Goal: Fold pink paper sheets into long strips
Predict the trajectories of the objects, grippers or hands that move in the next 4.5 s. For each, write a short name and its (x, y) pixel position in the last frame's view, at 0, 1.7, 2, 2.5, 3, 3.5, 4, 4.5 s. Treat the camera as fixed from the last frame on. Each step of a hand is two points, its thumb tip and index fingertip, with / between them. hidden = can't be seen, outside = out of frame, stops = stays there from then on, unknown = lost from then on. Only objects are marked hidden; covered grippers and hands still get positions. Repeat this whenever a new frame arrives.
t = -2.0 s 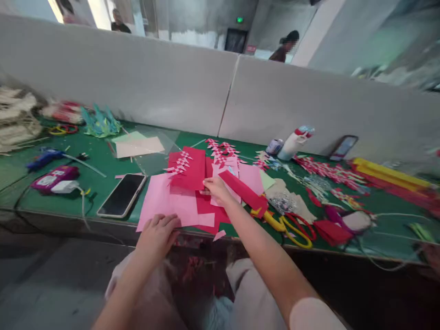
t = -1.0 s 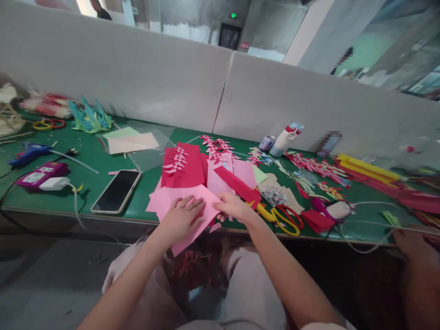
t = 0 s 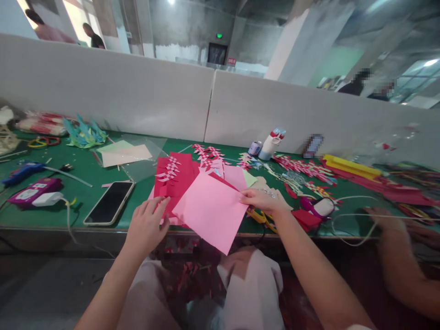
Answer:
pink paper sheet: (211, 210) (187, 210) (187, 210) (187, 210) (187, 210) (188, 209) (187, 202) (188, 202)

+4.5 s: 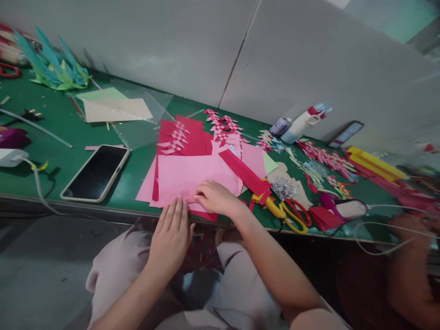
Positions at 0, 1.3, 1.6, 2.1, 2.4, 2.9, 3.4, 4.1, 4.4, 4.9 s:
left hand: (191, 222)/(189, 199) (186, 228)/(179, 206) (184, 229)/(176, 207) (180, 226)/(176, 205) (177, 228)/(175, 205) (182, 227)/(174, 205) (185, 226)/(179, 203) (183, 226)/(178, 202) (182, 226)/(176, 203) (185, 226)/(182, 203)
right hand: (197, 196)/(197, 201) (179, 201)/(187, 206) (180, 201)/(188, 206) (182, 203)/(188, 209) (182, 204)/(187, 208) (183, 203)/(188, 207) (182, 202)/(187, 204) (191, 203)/(198, 204) (196, 200)/(202, 203) (194, 201)/(202, 203)

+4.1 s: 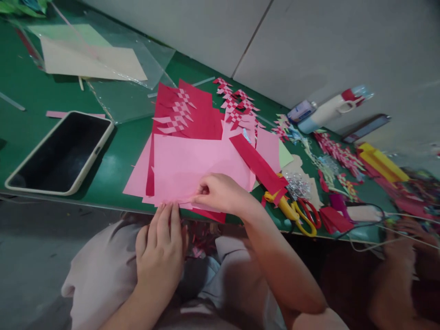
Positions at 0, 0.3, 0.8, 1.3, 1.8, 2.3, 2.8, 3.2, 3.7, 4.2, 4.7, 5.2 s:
left hand: (183, 226)/(179, 200) (182, 226)/(176, 201) (185, 226)/(184, 201) (192, 226)/(192, 204) (189, 227)/(184, 202) (191, 228)/(191, 204) (194, 227)/(189, 202) (199, 228)/(203, 203) (195, 226)/(191, 200) (184, 227)/(180, 202) (194, 227)/(193, 202) (203, 226)/(213, 202)
right hand: (194, 199)/(201, 200) (200, 196)/(207, 199) (198, 196)/(206, 199) (197, 196)/(204, 197) (195, 200)/(203, 202) (213, 198)/(220, 204) (214, 199)/(221, 204) (214, 198)/(219, 204) (214, 198)/(219, 203) (214, 199)/(221, 204) (214, 199)/(221, 207) (224, 199)/(231, 203)

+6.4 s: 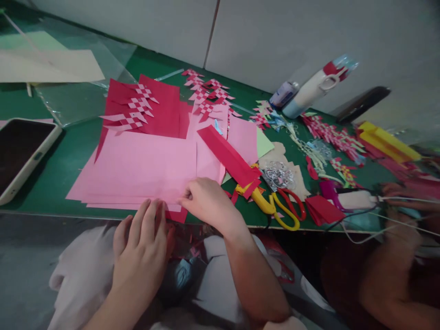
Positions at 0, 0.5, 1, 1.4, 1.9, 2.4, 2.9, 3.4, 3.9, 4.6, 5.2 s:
left hand: (168, 228)/(165, 200) (164, 229)/(170, 204) (164, 229)/(175, 202) (165, 230)/(178, 202) (171, 230)/(180, 204) (171, 229)/(187, 204) (178, 225)/(197, 203) (179, 230)/(185, 204) (160, 234)/(172, 203) (108, 234)/(116, 199) (76, 238)/(83, 204)
right hand: (180, 198)/(187, 201) (189, 199)/(193, 203) (193, 197)/(195, 204) (188, 199)/(194, 205) (194, 199)/(197, 202) (195, 197)/(196, 202) (202, 199)/(209, 201) (190, 193)/(197, 197) (189, 198)/(196, 200) (191, 200)/(198, 203) (191, 200)/(199, 204)

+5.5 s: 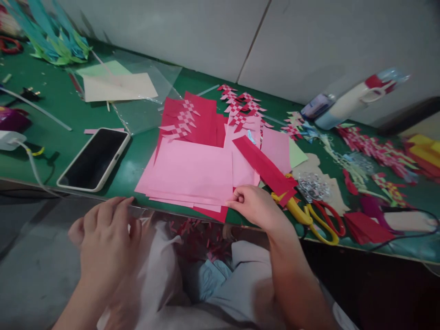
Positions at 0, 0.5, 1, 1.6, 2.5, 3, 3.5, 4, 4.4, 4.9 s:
pink paper sheet: (192, 173) (192, 174) (190, 181) (213, 244) (201, 214) (204, 214) (204, 214) (205, 212) (199, 211) (196, 209)
left hand: (135, 216)/(133, 196) (147, 201)/(153, 194) (145, 185)/(155, 176) (157, 181)/(162, 175) (168, 186)/(175, 188) (170, 202)/(178, 184) (172, 202)/(178, 183) (177, 206)/(180, 187) (173, 207)/(178, 181) (173, 209)/(178, 180)
right hand: (227, 202)/(236, 206) (231, 200)/(224, 201) (205, 186)/(201, 182) (225, 183)/(220, 183) (199, 180)/(198, 180) (219, 179)/(214, 178) (215, 180)/(210, 180) (202, 186)/(192, 180) (193, 186)/(185, 181) (193, 186)/(188, 185)

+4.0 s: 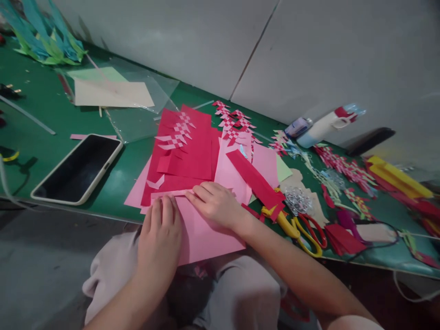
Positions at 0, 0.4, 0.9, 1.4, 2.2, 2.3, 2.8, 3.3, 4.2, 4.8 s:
pink paper sheet: (199, 226) (193, 226) (191, 224) (190, 224) (191, 226) (191, 226) (199, 237) stops
left hand: (170, 220)/(173, 200) (165, 222)/(172, 194) (166, 224)/(174, 193) (166, 223)/(175, 193) (166, 216)/(175, 195) (166, 216)/(173, 194) (180, 240)/(187, 214) (181, 234)/(180, 204) (183, 236)/(192, 207) (191, 227)/(204, 202)
right hand: (197, 200)/(187, 193) (188, 199)/(179, 194) (187, 199)/(182, 197) (187, 198)/(181, 194) (185, 196)/(181, 192) (186, 196)/(182, 193) (195, 212)/(194, 212) (198, 212)/(192, 209) (215, 211)/(211, 209) (213, 209)/(211, 209)

